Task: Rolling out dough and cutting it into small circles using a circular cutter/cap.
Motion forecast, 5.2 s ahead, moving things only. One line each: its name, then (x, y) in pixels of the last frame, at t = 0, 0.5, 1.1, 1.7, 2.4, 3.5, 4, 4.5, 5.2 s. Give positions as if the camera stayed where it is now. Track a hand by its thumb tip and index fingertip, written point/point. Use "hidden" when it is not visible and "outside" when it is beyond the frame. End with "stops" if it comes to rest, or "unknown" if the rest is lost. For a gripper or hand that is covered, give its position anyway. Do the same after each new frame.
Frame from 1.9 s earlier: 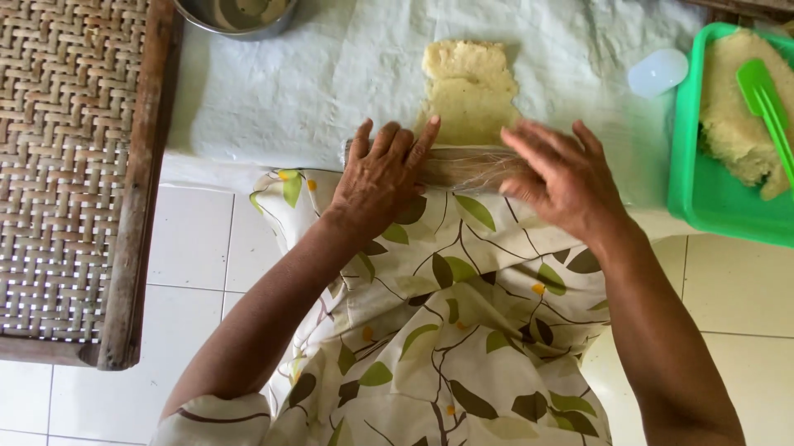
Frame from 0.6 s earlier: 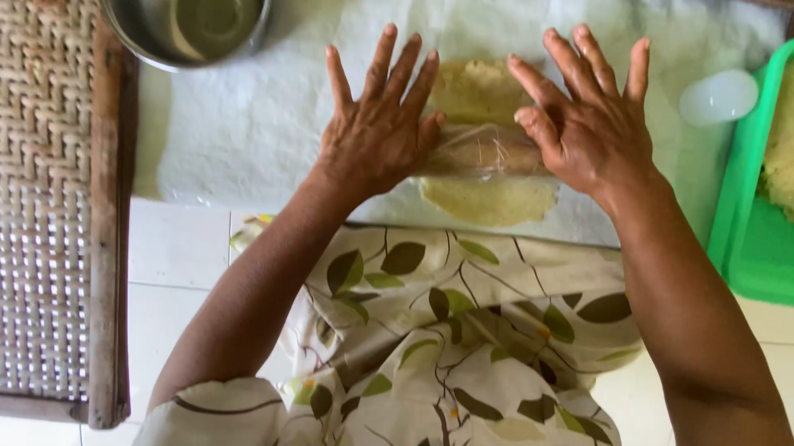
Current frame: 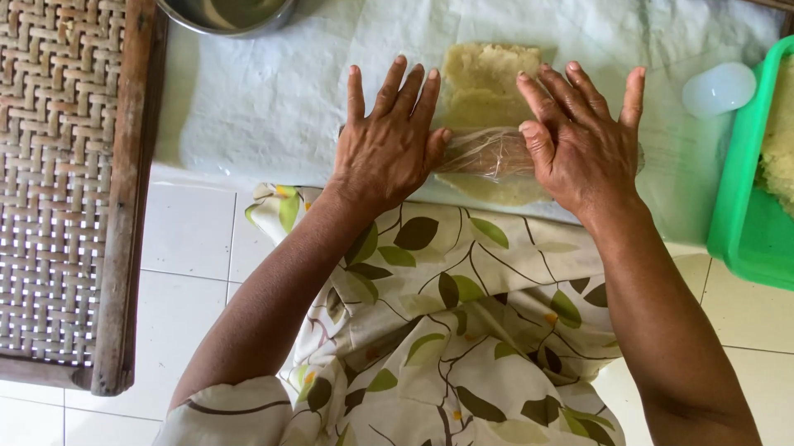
plastic-wrapped wooden rolling pin: (491, 152) (487, 157) (489, 150) (524, 62) (503, 116) (496, 137) (512, 72) (496, 164) (507, 93)
left hand: (446, 131)/(428, 74) (442, 168)/(422, 102) (442, 176)/(446, 95) outside (458, 102)/(440, 41) (434, 178)/(445, 110) (481, 60)/outside (418, 160)/(449, 97) (475, 29)/outside
right hand: (523, 125)/(526, 77) (518, 157)/(528, 105) (522, 180)/(543, 107) outside (544, 88)/(548, 39) (528, 196)/(559, 131) (547, 83)/(564, 20) (529, 185)/(537, 125) (565, 23)/outside

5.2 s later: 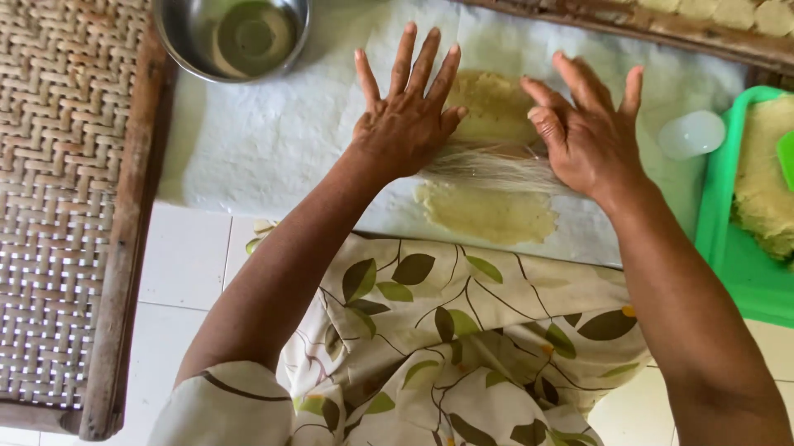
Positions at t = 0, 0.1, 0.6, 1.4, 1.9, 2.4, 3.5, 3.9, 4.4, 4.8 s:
plastic-wrapped wooden rolling pin: (494, 165) (494, 178) (489, 185) (502, 143) (487, 154) (491, 164) (509, 93) (510, 122) (497, 150) (488, 160)
left hand: (464, 112)/(452, 52) (467, 150)/(452, 83) (470, 175)/(448, 100) (449, 91)/(473, 16) (450, 129)/(432, 77) (425, 186)/(446, 117) (494, 15)/outside (477, 66)/outside (472, 123)/(453, 52) (455, 95)/(440, 31)
right hand: (541, 113)/(532, 78) (538, 139)/(533, 107) (537, 160)/(535, 127) (555, 84)/(555, 33) (536, 120)/(521, 90) (517, 192)/(516, 129) (553, 52)/outside (541, 97)/(552, 33) (521, 151)/(530, 93) (537, 121)/(531, 81)

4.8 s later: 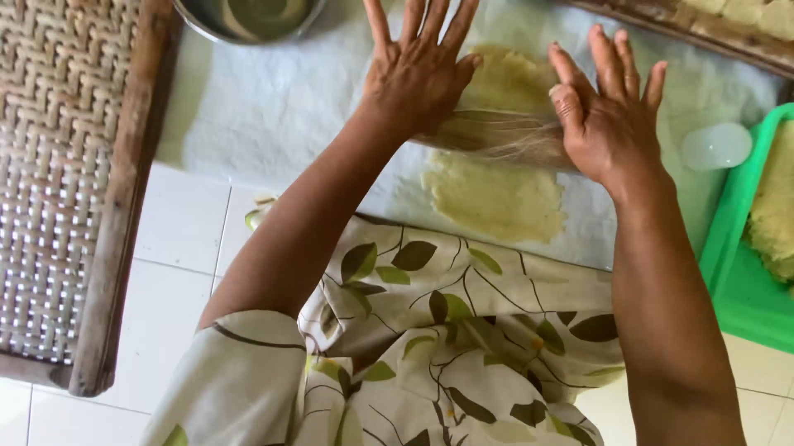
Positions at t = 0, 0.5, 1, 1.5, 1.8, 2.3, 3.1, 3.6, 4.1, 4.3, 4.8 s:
plastic-wrapped wooden rolling pin: (506, 139) (502, 161) (498, 164) (501, 176) (501, 159) (506, 148) (516, 78) (498, 82) (493, 92) (490, 96) (492, 198)
flattened sheet of dough: (496, 173) (496, 173) (496, 173) (496, 173) (496, 173) (496, 173) (508, 142) (495, 132) (494, 137) (510, 112) (510, 112)
left hand: (478, 69)/outside (459, 108)/(454, 45) (457, 126)/(445, 70) (449, 169)/(435, 104) (460, 132)/(447, 68) (472, 116)/(464, 61) (451, 112)/(444, 62) (438, 119)/(429, 68) (436, 127)/(426, 79) (434, 130)/(425, 84) (445, 219)/(445, 162)
right hand: (561, 99)/(557, 60) (562, 131)/(554, 92) (550, 144)/(554, 99) (539, 187)/(557, 139) (542, 148)/(558, 101) (540, 130)/(545, 87) (513, 209)/(517, 190) (526, 175)/(519, 168) (534, 172)/(515, 168) (545, 171)/(531, 155) (536, 183)/(534, 152)

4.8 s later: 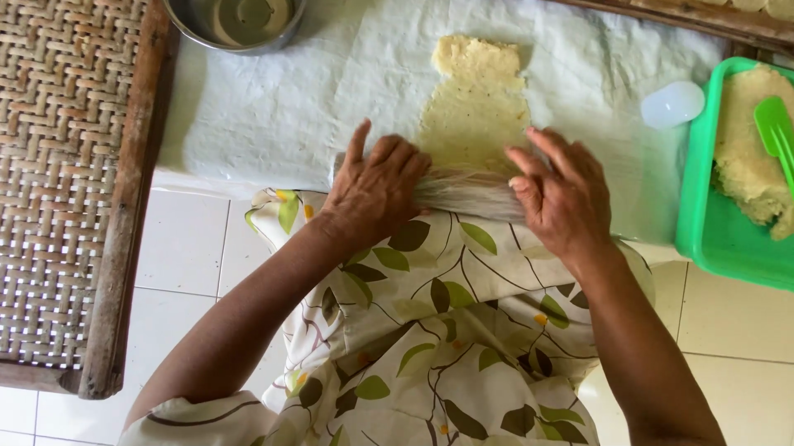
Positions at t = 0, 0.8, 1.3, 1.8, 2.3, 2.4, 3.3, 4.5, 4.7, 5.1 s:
plastic-wrapped wooden rolling pin: (469, 192) (472, 170) (469, 181) (478, 124) (497, 83) (478, 147) (480, 140) (502, 37) (486, 89) (481, 133)
left hand: (424, 217)/(419, 158) (445, 136)/(426, 90) (441, 169)/(423, 105) unknown
right hand: (511, 176)/(509, 142) (514, 118)/(511, 79) (514, 149)/(519, 96) (548, 48)/(555, 11) (544, 130)/(550, 51) (527, 173)/(531, 122) (519, 111)/(524, 56) outside (524, 50)/outside (502, 146)/(515, 92)

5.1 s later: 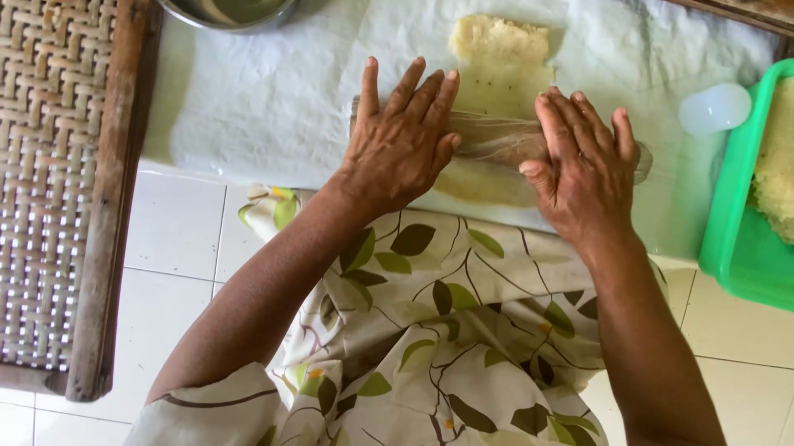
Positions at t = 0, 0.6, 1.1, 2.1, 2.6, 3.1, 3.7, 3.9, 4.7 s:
plastic-wrapped wooden rolling pin: (500, 140) (484, 153) (480, 167) (497, 141) (480, 188) (680, 162) (714, 172) stops
small translucent plastic cap: (715, 109) (715, 109) (715, 109) (715, 109) (715, 109) (715, 109) (740, 131) (746, 137) (460, 97)
left hand: (457, 134)/(449, 74) (430, 181)/(437, 127) (436, 166)/(433, 147) (465, 104)/(453, 41) (419, 185)/(447, 135) (474, 155)/(495, 129) (543, 288)/(552, 290) (579, 288)/(586, 286) (568, 268)/(589, 266)
right hand: (526, 162)/(543, 99) (494, 217)/(527, 146) (519, 203)/(519, 164) (548, 114)/(550, 76) (513, 217)/(534, 157) (661, 235)/(729, 179) (763, 164)/(749, 99) (760, 160)/(747, 105) (479, 126)/(451, 72)

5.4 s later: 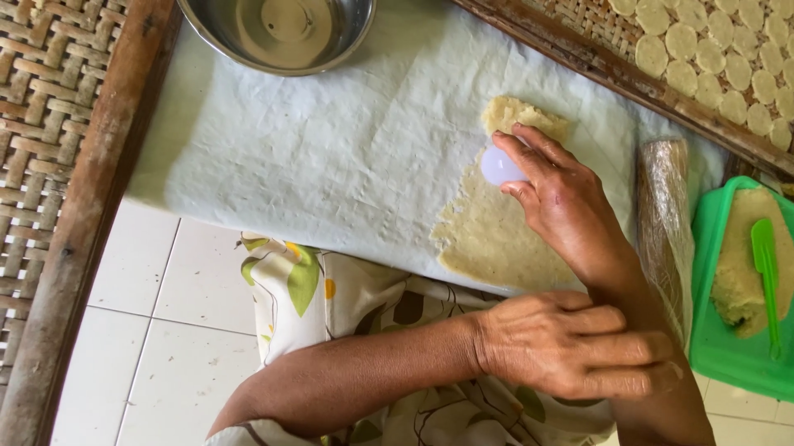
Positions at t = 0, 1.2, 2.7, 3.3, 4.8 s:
small translucent plastic cap: (504, 165) (590, 140) (545, 178) (573, 171) (489, 204)
left hand: (623, 359)/(649, 361) (612, 384)/(612, 382) (604, 386)/(608, 384) (596, 390)/(601, 387) (611, 425)/(618, 421)
right hand: (512, 190)/(499, 137) (582, 173)/(598, 112) (549, 199)/(546, 151) (583, 186)/(590, 136) (492, 234)/(486, 184)

